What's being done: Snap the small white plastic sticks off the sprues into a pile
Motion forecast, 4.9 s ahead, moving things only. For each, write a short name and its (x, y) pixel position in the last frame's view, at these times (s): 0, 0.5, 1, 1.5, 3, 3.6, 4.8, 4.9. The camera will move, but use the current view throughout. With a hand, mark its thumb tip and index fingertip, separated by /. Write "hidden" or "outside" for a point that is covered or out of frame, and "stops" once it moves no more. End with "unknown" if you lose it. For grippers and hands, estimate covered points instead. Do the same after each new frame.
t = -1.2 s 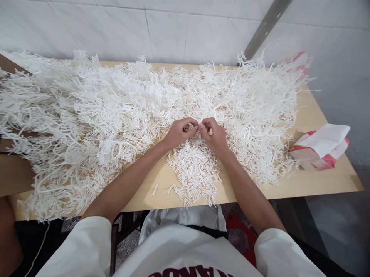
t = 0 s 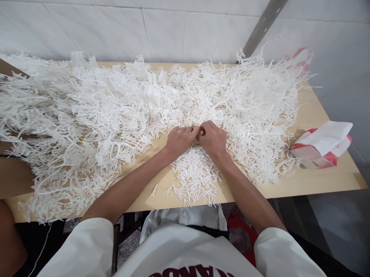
left hand: (191, 131)/(193, 132) (195, 130)/(193, 132) (190, 123)/(188, 128) (194, 125)/(193, 129) (193, 125)/(193, 125) stops
right hand: (199, 128)/(201, 132) (202, 126)/(204, 128) (195, 135)/(197, 138) (199, 122)/(196, 118) (197, 124)/(193, 122) (199, 127)/(199, 130) (199, 126)/(196, 125) (199, 127)/(196, 127)

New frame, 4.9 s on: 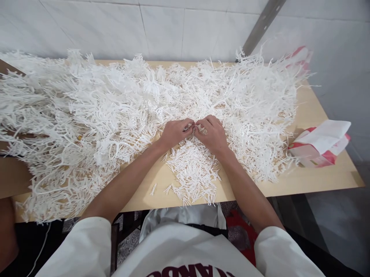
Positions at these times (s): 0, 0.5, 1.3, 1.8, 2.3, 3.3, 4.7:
right hand: (198, 126)/(195, 126) (197, 131)/(198, 129) (197, 127)/(198, 128) (193, 129)/(200, 129) (193, 130)/(202, 130) (195, 126)/(195, 129) (198, 124)/(195, 121)

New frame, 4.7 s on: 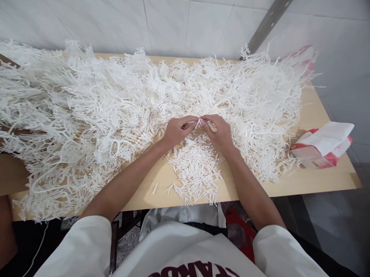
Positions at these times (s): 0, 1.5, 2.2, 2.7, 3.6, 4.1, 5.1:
small white plastic sprue with sticks: (199, 122) (195, 129) (189, 117) (184, 112) (198, 125) (201, 123) (198, 121)
left hand: (197, 123)/(199, 123) (195, 122)/(198, 125) (197, 119)/(197, 100) (190, 113)/(191, 109) (200, 128)/(200, 124) (198, 127)/(201, 126) (198, 123)/(197, 124)
right hand: (202, 123)/(199, 120) (197, 129)/(202, 138) (209, 117)/(208, 116) (199, 123)/(200, 117) (203, 121)/(202, 114) (204, 125)/(200, 119) (202, 121)/(198, 115)

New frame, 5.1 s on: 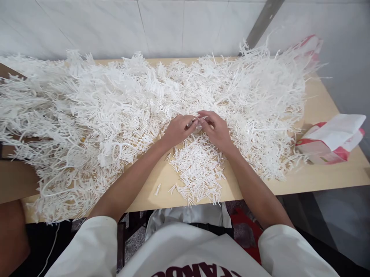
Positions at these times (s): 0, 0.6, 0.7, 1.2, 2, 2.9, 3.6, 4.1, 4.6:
small white plastic sprue with sticks: (198, 121) (195, 120) (195, 120) (185, 117) (192, 122) (195, 120) (194, 119) (191, 122) (187, 119)
left hand: (198, 123)/(197, 123) (197, 122)/(196, 121) (197, 122)/(197, 121) (194, 116)/(189, 120) (196, 122)/(194, 124) (200, 123)/(196, 120) (197, 123)/(196, 121) (194, 123)/(189, 127) (197, 118)/(195, 120)
right hand: (201, 120)/(198, 114) (197, 123)/(197, 119) (198, 122)/(198, 120) (190, 134)/(189, 137) (198, 126)/(201, 131) (201, 121)/(202, 118) (202, 121)/(199, 113) (198, 127)/(197, 128) (200, 121)/(200, 115)

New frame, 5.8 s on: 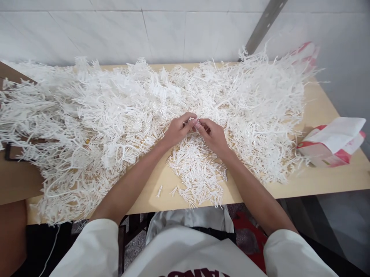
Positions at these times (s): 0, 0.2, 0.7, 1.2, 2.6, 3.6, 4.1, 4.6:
small white plastic sprue with sticks: (194, 121) (193, 125) (181, 116) (190, 120) (190, 125) (189, 122) (183, 119) (187, 120)
left hand: (197, 121)/(197, 121) (197, 126)/(196, 127) (191, 117)/(190, 120) (196, 119)/(195, 121) (195, 120)/(193, 124) (196, 120)/(194, 124) (192, 115)/(190, 119) (192, 116)/(190, 120)
right hand: (196, 126)/(195, 125) (198, 128)/(200, 134) (191, 146)/(191, 153) (197, 127)/(198, 132) (195, 138)/(198, 146) (192, 130)/(196, 135) (189, 137)/(191, 141) (189, 134)/(193, 142)

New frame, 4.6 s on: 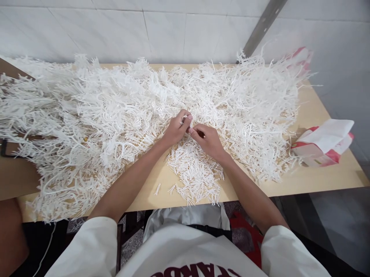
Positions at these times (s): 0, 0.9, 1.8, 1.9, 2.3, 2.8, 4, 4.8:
small white plastic sprue with sticks: (186, 119) (191, 121) (193, 120) (193, 120) (194, 122) (188, 118) (191, 121) (199, 122)
left hand: (191, 115)/(189, 119) (191, 114)/(192, 118) (197, 122)/(187, 118) (197, 123)/(187, 117) (196, 123)/(190, 113) (197, 122)/(191, 116) (196, 122)/(193, 120) (197, 126)/(196, 127)
right hand: (188, 133)/(192, 141) (196, 123)/(196, 125) (197, 124)/(200, 124) (197, 123)/(199, 126) (194, 126)/(194, 121) (209, 117)/(207, 112) (195, 127)/(197, 125) (198, 127)/(199, 119)

